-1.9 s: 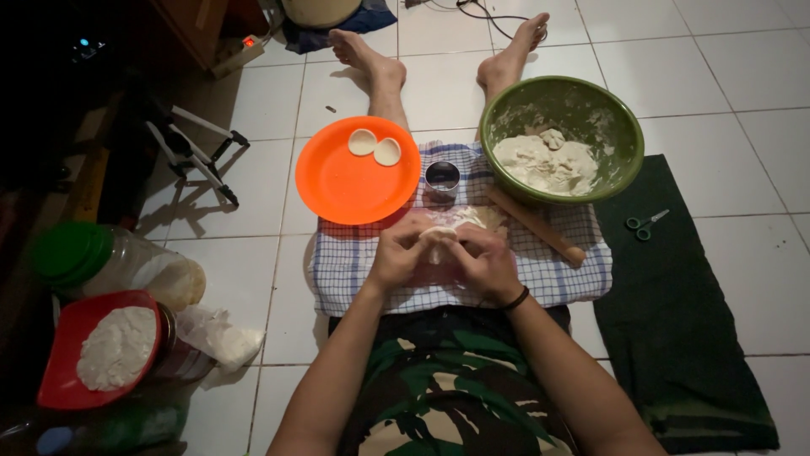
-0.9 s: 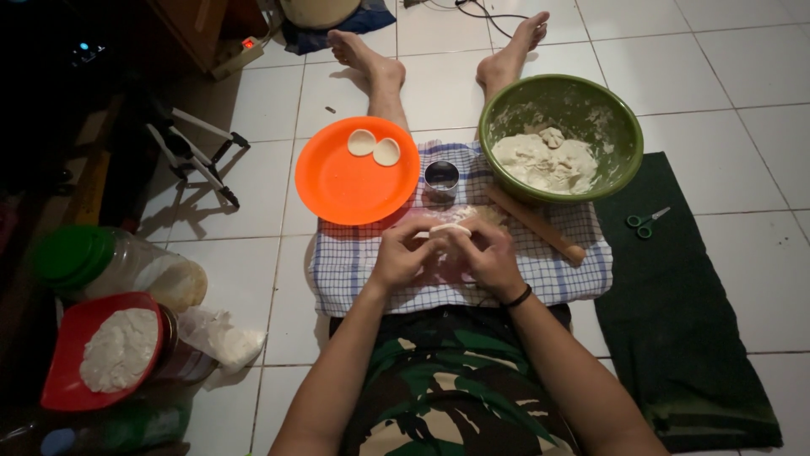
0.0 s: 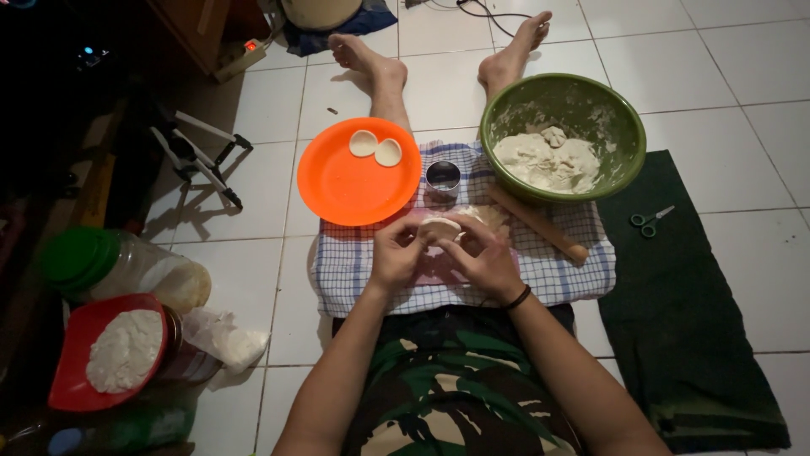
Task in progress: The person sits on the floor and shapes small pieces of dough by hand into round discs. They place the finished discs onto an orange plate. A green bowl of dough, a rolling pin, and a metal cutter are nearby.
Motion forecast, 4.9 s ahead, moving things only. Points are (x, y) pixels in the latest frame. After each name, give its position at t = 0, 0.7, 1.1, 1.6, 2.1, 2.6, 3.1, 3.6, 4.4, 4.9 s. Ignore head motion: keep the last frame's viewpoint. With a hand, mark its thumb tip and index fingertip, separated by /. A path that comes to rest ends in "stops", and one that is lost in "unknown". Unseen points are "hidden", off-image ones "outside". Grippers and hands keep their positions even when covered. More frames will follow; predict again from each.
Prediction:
left hand: (438, 228)/(433, 223) (436, 226)/(432, 212) (431, 221)/(432, 204) (420, 210)/(424, 208) (416, 211)/(421, 204) (416, 210)/(420, 203) (425, 212)/(434, 205) (427, 216)/(438, 209) (422, 214)/(436, 208) (414, 214)/(419, 200)
right hand: (437, 243)/(441, 215) (448, 230)/(455, 212) (449, 230)/(453, 226) (503, 201)/(502, 191) (518, 244)/(520, 232) (497, 258)/(495, 250) (473, 235)/(480, 233) (448, 220)/(444, 219) (441, 254)/(436, 228) (454, 249)/(452, 237)

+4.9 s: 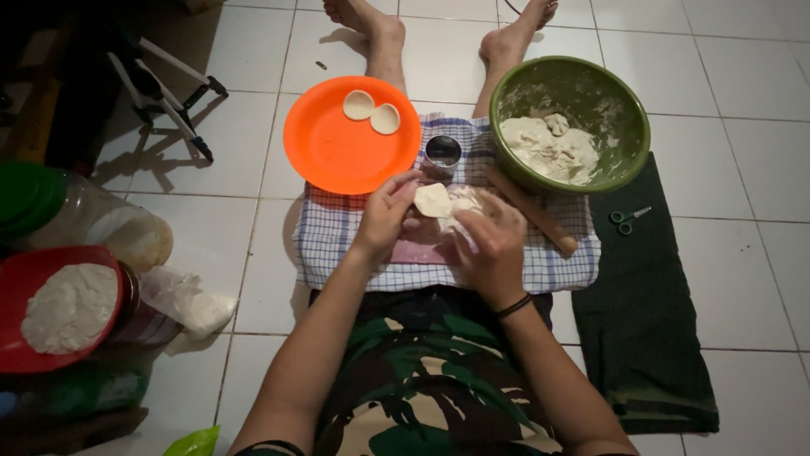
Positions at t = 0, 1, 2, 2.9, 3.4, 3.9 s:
left hand: (413, 188)/(418, 173) (430, 190)/(430, 183) (426, 191)/(439, 190) (427, 195)/(442, 197) (427, 196)/(442, 195) (415, 185)/(438, 186)
right hand: (452, 229)/(453, 216) (463, 222)/(459, 206) (455, 200)/(449, 197) (425, 237)/(423, 206) (431, 231)/(432, 202) (417, 238)/(417, 206)

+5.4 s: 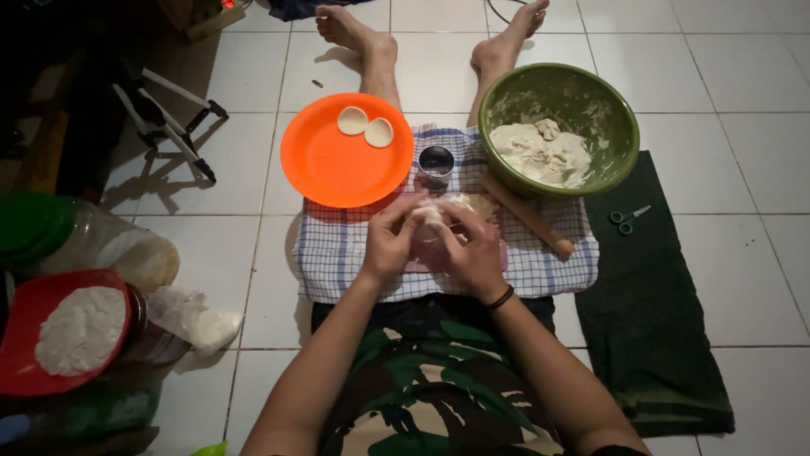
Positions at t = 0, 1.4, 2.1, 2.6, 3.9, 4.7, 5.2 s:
right hand: (430, 223)/(438, 204) (433, 230)/(437, 211) (441, 226)/(445, 216) (436, 228)/(447, 193) (438, 223)/(452, 194) (436, 223)/(439, 210) (433, 231)/(438, 213)

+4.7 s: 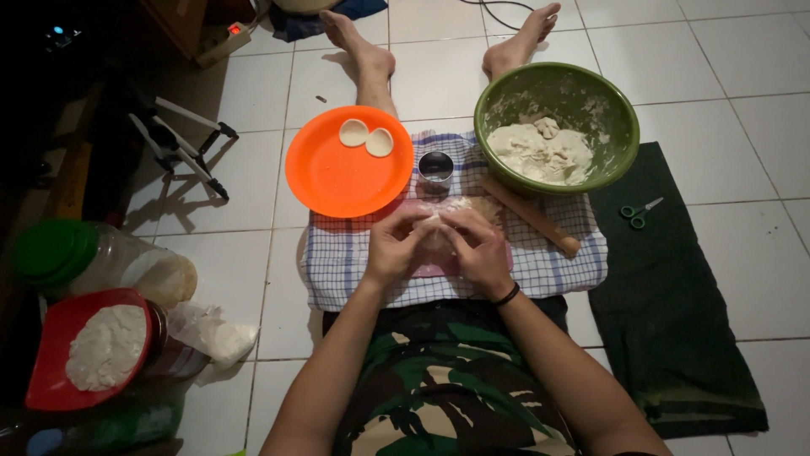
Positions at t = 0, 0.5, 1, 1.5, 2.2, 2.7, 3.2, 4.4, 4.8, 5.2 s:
left hand: (438, 219)/(433, 202) (435, 223)/(424, 195) (429, 214)/(433, 213) (440, 223)/(434, 209) (428, 219)/(423, 207) (447, 238)/(433, 193) (429, 218)/(426, 205) (432, 222)/(427, 214) (444, 232)/(430, 194) (424, 215)/(418, 208)

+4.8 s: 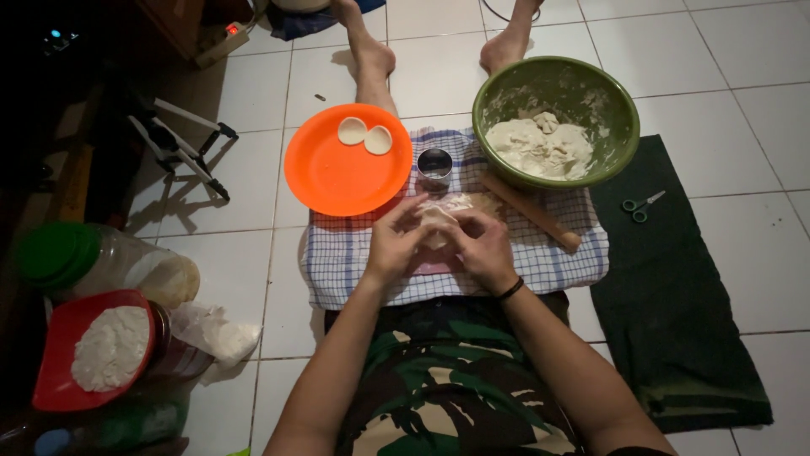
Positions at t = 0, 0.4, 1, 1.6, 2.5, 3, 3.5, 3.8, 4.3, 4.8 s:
small flattened piece of dough: (437, 224) (430, 221) (432, 225) (437, 219) (439, 236) (434, 231) (428, 226) (437, 219) (430, 210) (420, 204)
left hand: (443, 228)/(429, 191) (423, 212)/(417, 204) (440, 223)/(426, 191) (438, 220)/(421, 183) (441, 224)/(440, 206) (435, 218)/(435, 208) (418, 211)/(417, 203) (418, 211)/(423, 189) (431, 205)/(431, 195) (407, 198)/(409, 186)
right hand: (439, 219)/(441, 216) (437, 224)/(438, 202) (432, 230)/(438, 201) (442, 213)/(445, 197) (440, 224)/(442, 223) (436, 221)/(440, 213) (429, 236)/(436, 211) (441, 228)/(451, 222) (439, 228)/(439, 224) (470, 222)/(469, 212)

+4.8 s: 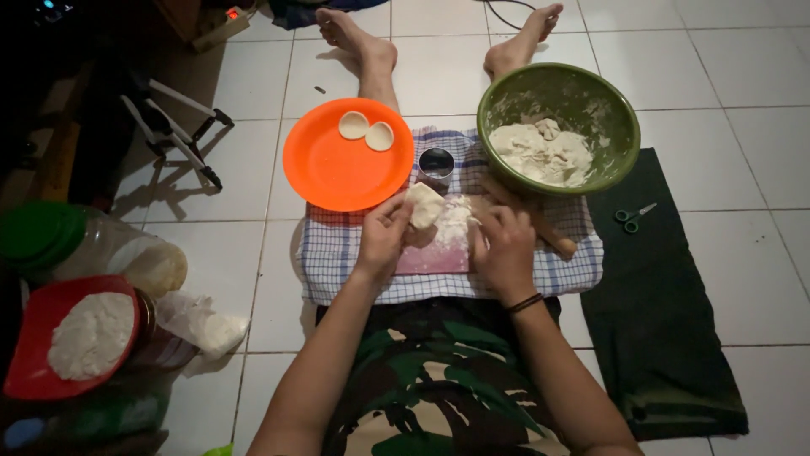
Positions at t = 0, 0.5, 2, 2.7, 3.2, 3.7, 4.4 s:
left hand: (411, 199)/(413, 186) (398, 195)/(423, 190) (423, 210)/(425, 187) (417, 207)/(423, 189) (414, 200)/(430, 195) (410, 199)/(429, 197) (426, 213)/(426, 201)
right hand: (472, 226)/(472, 216) (467, 216)/(470, 217) (444, 230)/(437, 220) (422, 248)/(423, 213) (412, 253)/(412, 212) (413, 253)/(413, 214) (430, 227)/(437, 208)

